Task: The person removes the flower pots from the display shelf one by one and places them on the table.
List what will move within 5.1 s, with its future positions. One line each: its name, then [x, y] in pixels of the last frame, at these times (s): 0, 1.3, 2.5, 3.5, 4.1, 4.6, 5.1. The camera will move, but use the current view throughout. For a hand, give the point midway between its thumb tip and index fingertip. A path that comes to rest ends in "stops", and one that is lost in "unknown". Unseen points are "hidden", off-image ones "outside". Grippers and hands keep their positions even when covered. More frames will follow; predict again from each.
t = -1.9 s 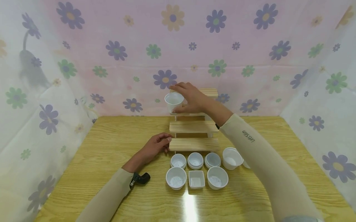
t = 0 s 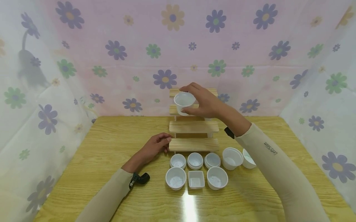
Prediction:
white plastic flower pot: [184, 103] [200, 117] [230, 130] [255, 134] [266, 137] [271, 141] [273, 145]
right hand: [177, 101] [192, 116] [221, 127] [247, 132] [257, 136] [262, 139] [263, 144]

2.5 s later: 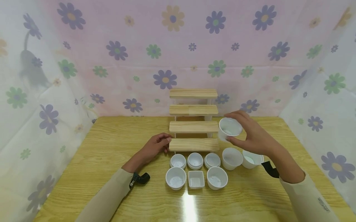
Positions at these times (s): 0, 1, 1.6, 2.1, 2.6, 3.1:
white plastic flower pot: [230, 129] [255, 134] [265, 138] [271, 141] [272, 145] [272, 153]
right hand: [221, 127] [246, 132] [257, 136] [262, 140] [263, 144] [265, 153]

